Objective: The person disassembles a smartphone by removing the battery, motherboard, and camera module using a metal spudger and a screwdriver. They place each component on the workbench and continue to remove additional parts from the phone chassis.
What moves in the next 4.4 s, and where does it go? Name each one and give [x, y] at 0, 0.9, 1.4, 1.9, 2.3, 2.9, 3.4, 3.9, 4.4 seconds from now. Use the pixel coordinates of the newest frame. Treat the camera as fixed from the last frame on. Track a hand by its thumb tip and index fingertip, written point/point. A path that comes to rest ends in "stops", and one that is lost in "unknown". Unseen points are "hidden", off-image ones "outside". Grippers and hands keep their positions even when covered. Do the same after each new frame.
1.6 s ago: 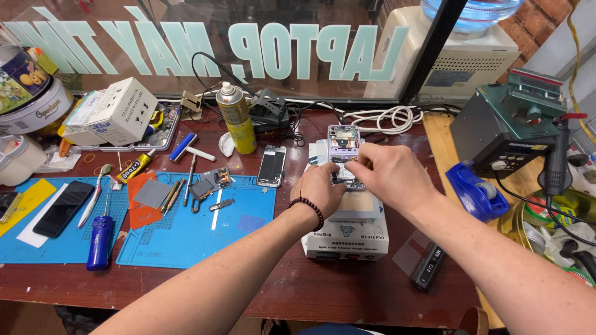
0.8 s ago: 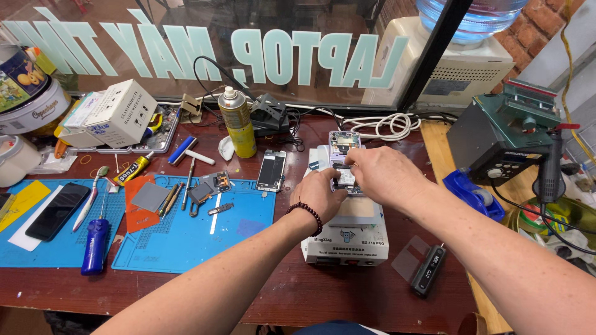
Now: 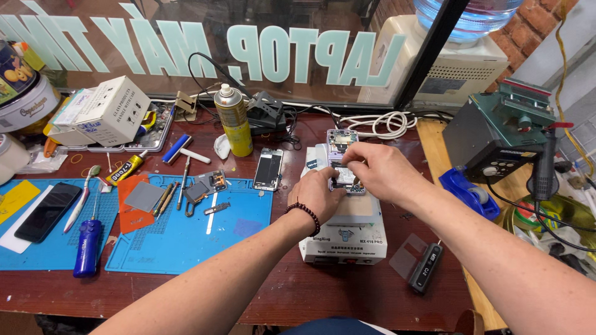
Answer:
gold precision screwdriver: [339, 165] [364, 170] [403, 172] [406, 186] [402, 179] [416, 179] [444, 204] [435, 203] [386, 180]
left hand: [345, 193]/[337, 176] [336, 187]/[331, 190] [326, 177]/[333, 175] [362, 178]/[365, 172] [362, 176]/[365, 169] [361, 150]/[365, 145] [356, 179]/[359, 177] [361, 179]/[363, 172] [341, 188]/[340, 172]
right hand: [354, 166]/[349, 161] [362, 165]/[357, 154] [415, 162]/[413, 157] [421, 177]/[419, 169] [417, 169]/[413, 163] [429, 170]/[426, 164] [456, 196]/[452, 193] [448, 195]/[443, 191] [384, 177]/[383, 163]

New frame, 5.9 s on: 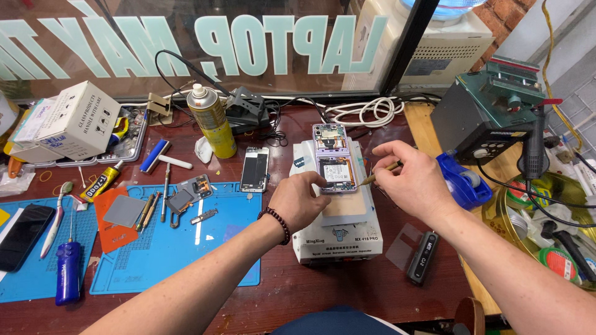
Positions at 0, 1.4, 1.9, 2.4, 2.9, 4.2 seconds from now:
gold precision screwdriver: [380, 173] [300, 186] [286, 187] [232, 212] [236, 218] [236, 218]
left hand: [326, 200]/[322, 187] [301, 205]/[302, 208] [291, 204]/[292, 209] [242, 227]/[231, 227] [304, 182]/[287, 170] [327, 186]/[315, 162]
right hand: [379, 171]/[377, 154] [346, 182]/[348, 179] [347, 183]/[346, 182] [352, 182]/[347, 180] [343, 183]/[348, 180] [342, 179]/[347, 178]

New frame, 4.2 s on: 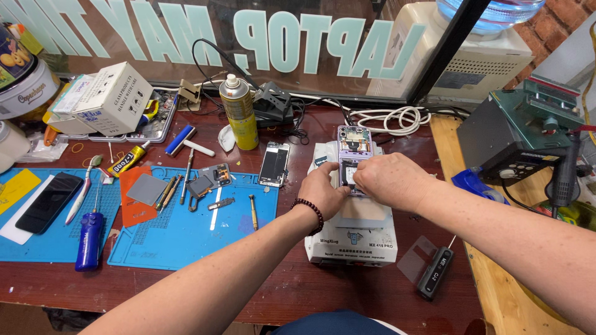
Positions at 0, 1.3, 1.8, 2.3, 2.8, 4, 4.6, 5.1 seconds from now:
left hand: [348, 191]/[338, 165] [358, 188]/[330, 165] [349, 191]/[333, 167] [347, 195]/[333, 168] [344, 193]/[326, 170] [257, 223]/[254, 226] [283, 218]/[282, 219] [292, 194]/[291, 197]
right hand: [365, 186]/[369, 185] [379, 190]/[377, 183] [375, 186]/[373, 181] [378, 186]/[375, 182] [376, 188]/[373, 183] [452, 221]/[449, 222] [384, 204]/[379, 200] [395, 190]/[396, 182]

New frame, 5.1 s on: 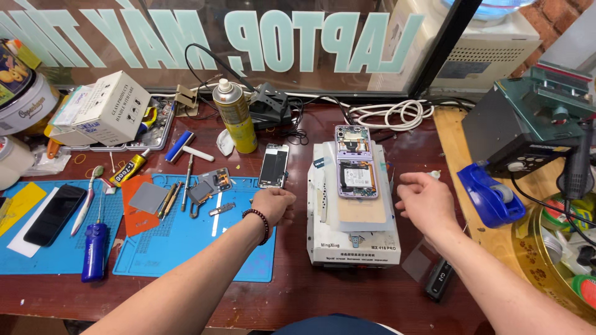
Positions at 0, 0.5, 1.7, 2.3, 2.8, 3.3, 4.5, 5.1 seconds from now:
metal tweezers: [391, 179] hidden hidden [350, 175] [389, 169] [383, 195] [379, 199] [373, 196]
left hand: [293, 196]/[293, 199] [257, 206]/[257, 208] [327, 183]/[317, 185] [347, 148]/[343, 155] [334, 159]/[333, 160] [356, 191]/[345, 185] [356, 202]/[358, 191] [354, 200]/[352, 190]
right hand: [399, 188]/[400, 179] [394, 199]/[398, 194] [391, 203]/[392, 200] [385, 165]/[376, 161] [396, 176]/[387, 175] [386, 204]/[384, 191] [381, 205]/[379, 197] [382, 204]/[379, 200]

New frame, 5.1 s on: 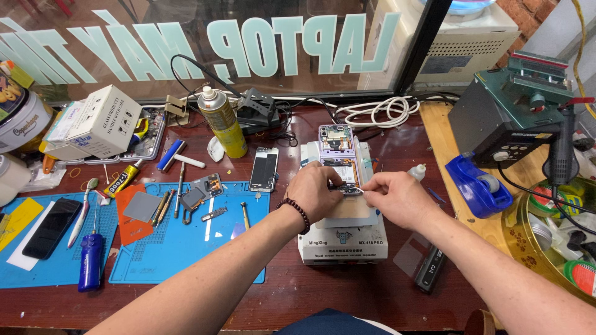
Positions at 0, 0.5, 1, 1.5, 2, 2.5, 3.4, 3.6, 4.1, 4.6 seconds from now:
metal tweezers: [360, 191] [364, 191] [366, 191] [365, 178] [364, 168] [367, 167] [355, 140] [355, 144] [344, 148] [344, 151]
small phone circuit board: [348, 189] [348, 189] [348, 189] hidden hidden hidden [335, 154] [329, 155] stops
left hand: [339, 195]/[337, 185] [340, 197]/[335, 185] [339, 194]/[334, 184] [327, 184]/[325, 173] [328, 197]/[321, 193] [328, 183]/[325, 159] [332, 158]/[333, 153] [328, 158]/[328, 157] [329, 161]/[328, 160] [324, 159]/[324, 157]
right hand: [368, 197]/[365, 194] [364, 195]/[362, 193] [367, 200]/[367, 190] [354, 187]/[355, 187] [354, 181]/[355, 185] [360, 177]/[359, 176] [345, 143]/[344, 152] [341, 159]/[343, 138] [337, 163]/[336, 140] [335, 164]/[333, 134]

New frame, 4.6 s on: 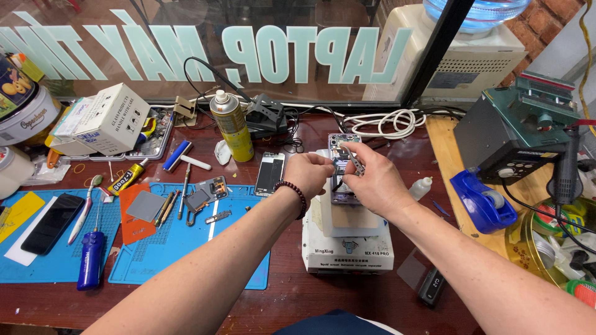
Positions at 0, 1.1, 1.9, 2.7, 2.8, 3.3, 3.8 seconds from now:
metal tweezers: [355, 162] [366, 152] [364, 174] [367, 175] [366, 176] [377, 190] [340, 178]
small phone circuit board: [339, 167] [337, 159] [333, 164] [336, 164] [330, 163] [279, 185] [232, 204]
left hand: [333, 169]/[332, 167] [327, 153]/[337, 146] [322, 154]/[324, 163] [323, 163]/[329, 160] [314, 158]/[319, 158] [271, 185]/[271, 177] [231, 208]/[232, 207]
right hand: [345, 174]/[344, 144] [353, 163]/[350, 158] [348, 161]/[344, 160] [351, 163]/[348, 159] [352, 160]/[349, 162] [363, 177]/[363, 180] [330, 179]/[329, 186]

